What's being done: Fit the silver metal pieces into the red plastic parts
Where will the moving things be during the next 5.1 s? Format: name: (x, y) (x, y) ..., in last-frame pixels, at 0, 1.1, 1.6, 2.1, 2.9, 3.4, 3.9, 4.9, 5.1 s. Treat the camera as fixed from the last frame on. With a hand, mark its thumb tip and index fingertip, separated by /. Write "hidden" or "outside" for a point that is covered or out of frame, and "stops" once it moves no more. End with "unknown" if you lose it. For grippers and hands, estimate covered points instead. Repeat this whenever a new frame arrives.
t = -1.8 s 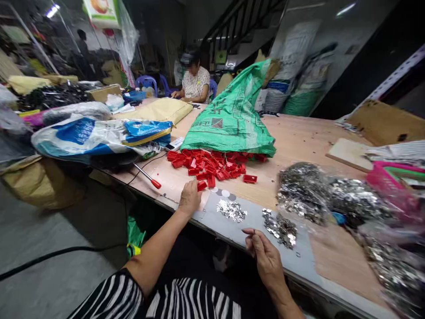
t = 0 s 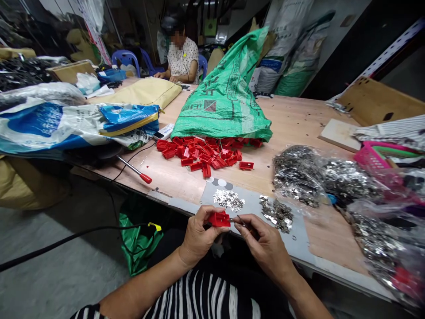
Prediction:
red plastic part: (220, 219) (229, 240) (230, 240) (222, 223) (223, 219) (228, 227) (223, 213) stops
small yellow-handled screwdriver: (238, 222) (243, 229) (248, 236) (252, 202) (244, 219) (244, 220) (242, 220) (229, 219) (231, 217)
left hand: (229, 229)/(221, 212) (235, 243)/(239, 231) (237, 252)/(234, 232) (229, 231)/(221, 216) (231, 226)/(227, 212) (232, 231)/(235, 219) (228, 221)/(231, 209) (224, 217)/(232, 205) (226, 219)/(229, 207)
right hand: (238, 224)/(234, 223) (233, 230)/(239, 232) (241, 240)/(238, 235) (247, 206)/(245, 205) (233, 213)/(233, 216) (233, 218)/(233, 217) (242, 222)/(236, 218) (234, 223)/(226, 220) (235, 220)/(228, 216)

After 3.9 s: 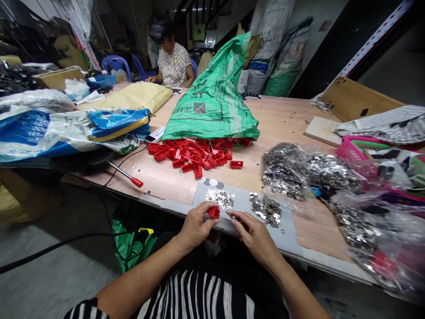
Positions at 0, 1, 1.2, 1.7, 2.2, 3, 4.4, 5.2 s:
red plastic part: (214, 212) (215, 210) (212, 211) (208, 218) (205, 226) hidden hidden hidden
red plastic part: (198, 171) (198, 171) (198, 171) (198, 171) (198, 171) (198, 171) (209, 213) (213, 217)
small yellow-handled screwdriver: (232, 217) (220, 217) (222, 215) (219, 222) (217, 225) (254, 211) (250, 208) (228, 218)
left hand: (219, 219)/(220, 207) (216, 215)/(222, 203) (217, 217)/(219, 206) (203, 211)/(201, 214) (201, 217)/(199, 222) (180, 214)/(184, 211) (209, 217)/(208, 203) (213, 220)/(216, 213)
right hand: (232, 219)/(227, 216) (225, 220)/(218, 219) (225, 217)/(219, 214) (217, 223)/(209, 208) (213, 220)/(205, 222) (256, 213)/(256, 213) (252, 210)/(251, 210) (226, 215)/(226, 218)

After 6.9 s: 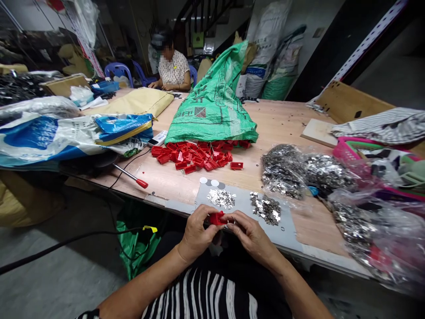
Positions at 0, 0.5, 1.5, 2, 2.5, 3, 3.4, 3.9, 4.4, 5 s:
red plastic part: (217, 219) (218, 219) (219, 219) (221, 226) (219, 224) (223, 227) (225, 229) (226, 233) (212, 214) (212, 214)
small yellow-handled screwdriver: (229, 222) (234, 219) (235, 224) (234, 226) (236, 223) (241, 218) (241, 220) (242, 226) (241, 193) (238, 192)
left hand: (221, 223)/(220, 214) (222, 224)/(221, 211) (221, 224)/(221, 207) (223, 227)/(225, 220) (221, 225)/(223, 219) (224, 227)/(228, 222) (227, 228)/(229, 223) (232, 242)/(229, 229) (219, 222)/(211, 207) (217, 218)/(211, 202)
right hand: (228, 223)/(222, 222) (231, 219)/(230, 221) (234, 221)/(229, 222) (231, 226)/(227, 229) (232, 222)/(226, 220) (229, 220)/(233, 221) (228, 222)/(235, 224) (236, 232)/(229, 227) (239, 195)/(237, 196) (237, 196)/(235, 195)

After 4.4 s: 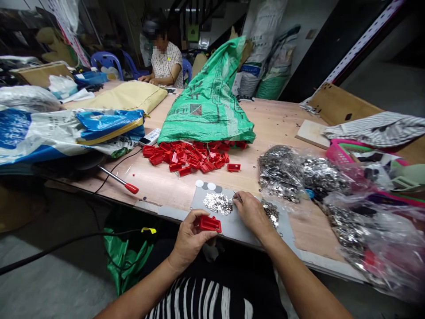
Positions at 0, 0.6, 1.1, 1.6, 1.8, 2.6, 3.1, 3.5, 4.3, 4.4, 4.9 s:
red plastic part: (210, 225) (210, 224) (210, 219) (215, 220) (216, 222) (210, 217) (211, 217) (204, 218) (211, 228) (202, 223) (143, 229)
small yellow-handled screwdriver: (238, 197) (235, 195) (236, 211) (233, 230) (232, 228) (224, 225) (219, 225) (230, 222) (221, 228) (220, 226) (218, 211)
left hand: (217, 232)/(208, 215) (215, 229)/(208, 209) (212, 219)/(208, 203) (218, 222)/(216, 204) (219, 225)/(218, 207) (214, 224)/(219, 209) (214, 222)/(219, 210) (215, 223)/(211, 212) (208, 217)/(206, 224) (204, 215)/(201, 221) (150, 225)/(148, 224)
right hand: (236, 199)/(234, 200) (235, 199)/(232, 199) (227, 212)/(225, 213) (223, 229)/(220, 234) (224, 233)/(221, 222) (225, 226)/(218, 224) (222, 225)/(216, 226) (228, 223)/(221, 218) (220, 224)/(209, 219) (220, 221)/(210, 213) (218, 212)/(213, 208)

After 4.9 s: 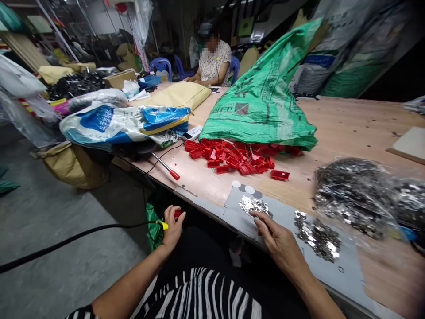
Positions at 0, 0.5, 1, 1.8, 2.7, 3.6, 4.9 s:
red plastic part: (222, 169) (222, 169) (216, 189) (246, 239) (245, 234) (255, 236) (256, 235)
small yellow-handled screwdriver: (256, 218) (239, 201) (224, 187) (300, 232) (294, 231) (273, 242) (276, 240)
left hand: (184, 213)/(182, 211) (201, 220)/(199, 213) (210, 211)/(202, 195) (249, 242)/(243, 228) (250, 243)/(243, 227) (259, 242)/(263, 232) (260, 241)/(264, 231)
right hand: (257, 219)/(250, 214) (229, 183)/(226, 173) (221, 188)/(219, 184) (301, 238)/(297, 230) (293, 232)/(288, 231) (271, 239)/(263, 239) (272, 241)/(267, 239)

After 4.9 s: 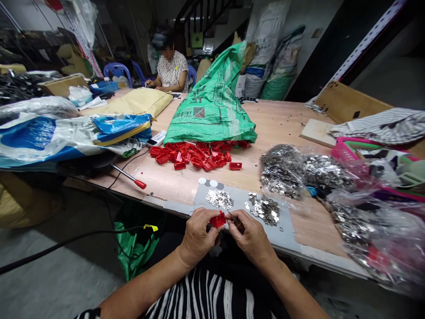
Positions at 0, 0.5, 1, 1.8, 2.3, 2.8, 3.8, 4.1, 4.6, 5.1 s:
red plastic part: (218, 220) (217, 222) (220, 226) (219, 234) (206, 215) (209, 214) (209, 214) (211, 213) (212, 215) (206, 214)
small yellow-handled screwdriver: (233, 219) (235, 221) (237, 220) (234, 228) (227, 203) (233, 208) (226, 216) (223, 221) (219, 222) (226, 220)
left hand: (221, 224)/(223, 214) (221, 224)/(221, 215) (223, 227)/(226, 219) (223, 243)/(218, 227) (211, 221)/(206, 208) (211, 212)/(210, 200) (214, 221)/(216, 208) (214, 220)/(219, 206) (215, 220)/(219, 207) (214, 216)/(210, 207)
right hand: (231, 220)/(227, 221) (228, 220)/(223, 224) (225, 220)/(230, 221) (229, 234)/(226, 231) (227, 204)/(226, 205) (224, 208)/(223, 211) (227, 218)/(220, 212) (225, 222)/(219, 221) (222, 222)/(217, 223) (225, 220)/(219, 215)

